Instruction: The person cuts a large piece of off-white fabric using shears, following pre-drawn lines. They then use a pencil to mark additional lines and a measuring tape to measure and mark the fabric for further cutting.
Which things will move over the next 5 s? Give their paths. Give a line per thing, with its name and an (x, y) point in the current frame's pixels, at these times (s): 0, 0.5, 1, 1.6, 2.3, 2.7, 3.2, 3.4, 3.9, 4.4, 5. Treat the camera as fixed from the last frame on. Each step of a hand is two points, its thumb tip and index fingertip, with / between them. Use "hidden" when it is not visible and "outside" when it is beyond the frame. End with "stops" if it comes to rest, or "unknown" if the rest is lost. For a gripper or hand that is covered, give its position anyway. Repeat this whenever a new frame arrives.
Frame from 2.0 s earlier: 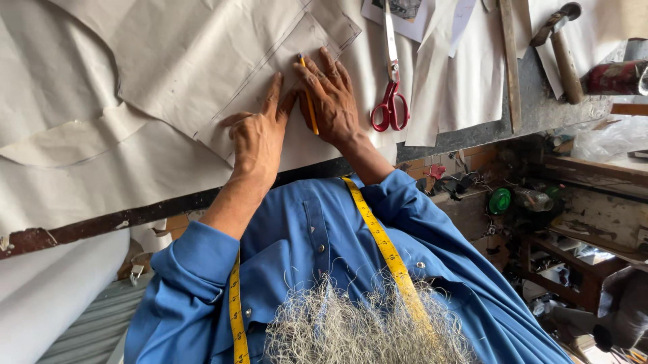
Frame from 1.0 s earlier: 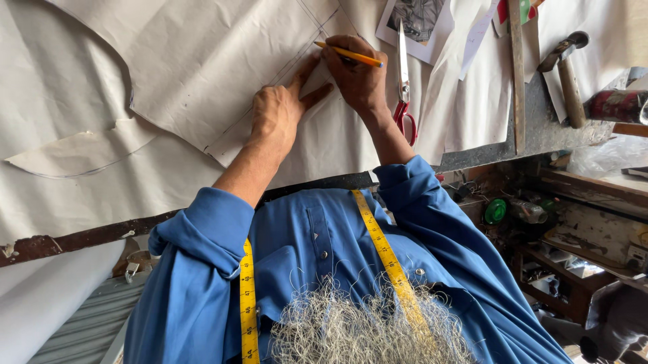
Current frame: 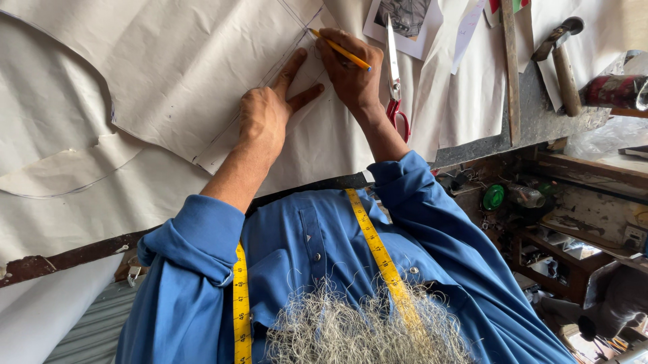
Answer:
yellow pen: (340, 50) (352, 39) (349, 50) (349, 38) (326, 57) (321, 54) (315, 60) (313, 61) (300, 90) (305, 83) (272, 108)
left hand: (247, 113)/(319, 85) (247, 115)/(320, 84) (245, 118)/(318, 83) (242, 126)/(317, 78) (236, 135)/(312, 73) (234, 141)/(312, 78) (231, 143)/(299, 79) (238, 137)/(301, 77) (263, 151)/(274, 114) (297, 162)/(282, 117) (308, 167)/(278, 119)
right hand: (319, 45)/(320, 32) (332, 33)/(334, 23) (331, 39)/(330, 28) (332, 29)/(330, 18) (309, 49)/(307, 41) (299, 52)/(298, 46) (293, 61)/(292, 52) (298, 60)/(294, 51) (286, 84)/(286, 76) (285, 82)/(284, 73) (261, 105)/(260, 96)

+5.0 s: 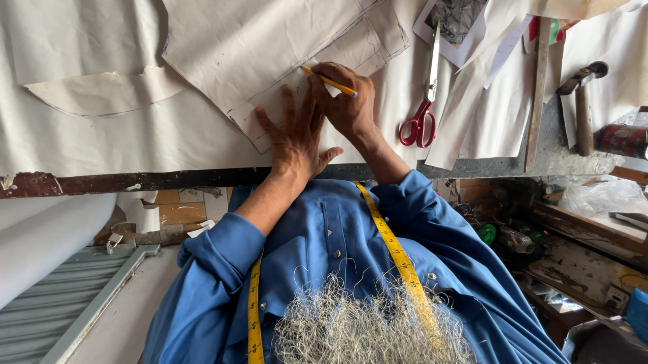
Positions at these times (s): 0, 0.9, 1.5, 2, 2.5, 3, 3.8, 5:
yellow pen: (329, 81) (301, 94) (378, 83) (340, 124) (279, 130) (296, 129) (335, 94) (538, 102)
narrow folded pattern piece: hidden hidden hidden (231, 22) (230, 19) (233, 22) (238, 19) outside
left hand: (340, 151)/(323, 98) (341, 153)/(319, 96) (306, 127)/(291, 83) (235, 37)/(218, 39) (226, 33)/(212, 36) (227, 34)/(215, 36) (229, 34)/(216, 35) (298, 61)/(285, 42)
right hand: (320, 76)/(320, 67) (287, 90)/(289, 81) (363, 75)/(366, 59) (324, 113)/(319, 105) (271, 130)/(267, 118) (285, 137)/(280, 123) (319, 93)/(319, 81) (454, 107)/(454, 101)

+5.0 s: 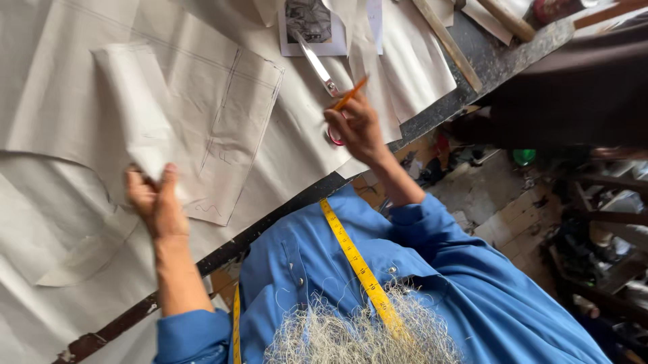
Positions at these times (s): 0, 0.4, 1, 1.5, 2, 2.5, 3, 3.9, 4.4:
yellow pen: (349, 95) (396, 91) outside outside outside (482, 24) stops
red-handled shears: (330, 88) (330, 88) (330, 88) (330, 88) (330, 88) (330, 88) (330, 88) (331, 109) (333, 111)
large off-white pattern piece: (132, 106) (132, 106) (132, 106) (132, 106) (132, 106) (139, 96) (126, 94) (101, 149) (91, 152)
narrow folded pattern piece: (140, 111) (374, 82) (469, 28) outside (479, 26) stops
wooden-handled hammer: (503, 15) (503, 15) (484, 27) (503, 3) (474, 31) (506, 17) (513, 23) stops
left hand: (176, 165)/(158, 157) (359, 146)/(339, 119) (448, 67)/(434, 21) (475, 45)/outside (313, 137)/(312, 127) (201, 142)/(167, 116) (172, 146)/(124, 134) (129, 218)/(114, 218) (180, 213)/(180, 219)
right hand: (320, 118)/(317, 113) (367, 115)/(356, 115) (515, 37)/(526, 19) (514, 34)/(528, 24) (505, 23)/(505, 11) (519, 39)/(516, 35) (361, 132)/(364, 121) (342, 146)/(348, 137) (339, 140)/(346, 145)

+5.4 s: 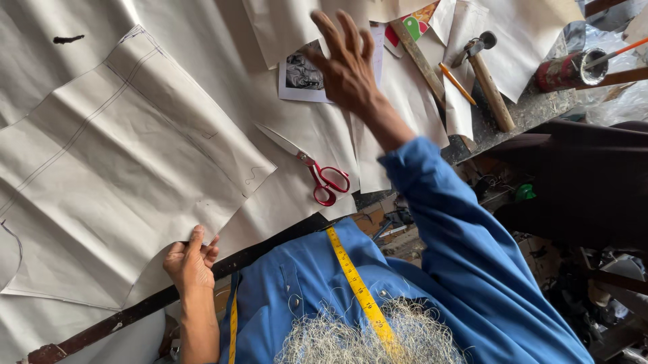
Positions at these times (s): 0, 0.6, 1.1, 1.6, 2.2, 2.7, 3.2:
large off-white pattern piece: (122, 172) (127, 182) (133, 180) (128, 169) (141, 164) (143, 169) (138, 197)
sheet with printed jacket photos: (306, 77) (325, 88) (333, 76) (319, 111) stops
left hand: (199, 226)/(200, 240) (200, 240)/(200, 246) (209, 233)/(210, 242) (207, 223)/(213, 232) (209, 224)/(217, 235) (211, 228)/(219, 240) (200, 249)/(207, 258)
right hand: (329, 68)/(312, 51) (338, 77)/(336, 41) (337, 104)/(325, 91) (348, 178)/(342, 169) (355, 188)/(356, 174) (344, 193)/(343, 178) (359, 171)/(358, 165)

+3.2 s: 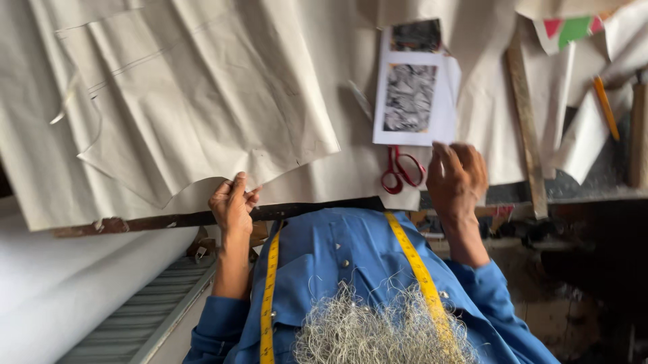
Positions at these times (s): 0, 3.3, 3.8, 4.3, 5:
red-handled shears: (393, 152) (313, 158) (303, 145) (296, 132) (284, 114)
large off-white pattern piece: (202, 101) (176, 102) stops
right hand: (429, 156)/(431, 150) (308, 191)/(327, 202) (297, 173)/(317, 188) (288, 157)/(310, 175) (278, 142)/(306, 162)

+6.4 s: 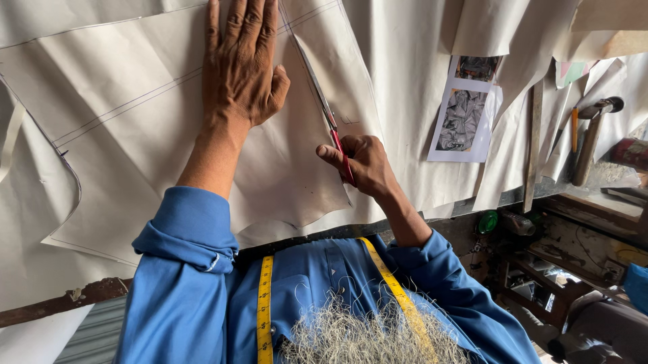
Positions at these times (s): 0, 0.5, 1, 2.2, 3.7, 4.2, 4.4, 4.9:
red-handled shears: (330, 118) (321, 104) (308, 84) (514, 187) (609, 132) (626, 138) (617, 135) (617, 135)
large off-white pattern piece: (182, 126) (182, 126) (182, 126) (182, 126) (182, 126) (182, 126) (169, 152) (265, 114)
long off-white pattern strip: (339, 71) (339, 71) (339, 71) (304, 85) outside (626, 119) stops
left hand: (275, 65)/outside (272, 68)/outside (288, 74)/outside (327, 147)/(319, 141) (583, 168)/(598, 149) (364, 150)/(323, 145) (300, 170)/(278, 160) (290, 242)/(292, 232)
right hand: (319, 150)/(342, 170) (311, 133)/(332, 156) (308, 123)/(330, 143) (512, 213)/(507, 217) (604, 155)/(600, 163) (610, 177)/(623, 171) (564, 185)/(576, 178) (369, 204)/(369, 186)

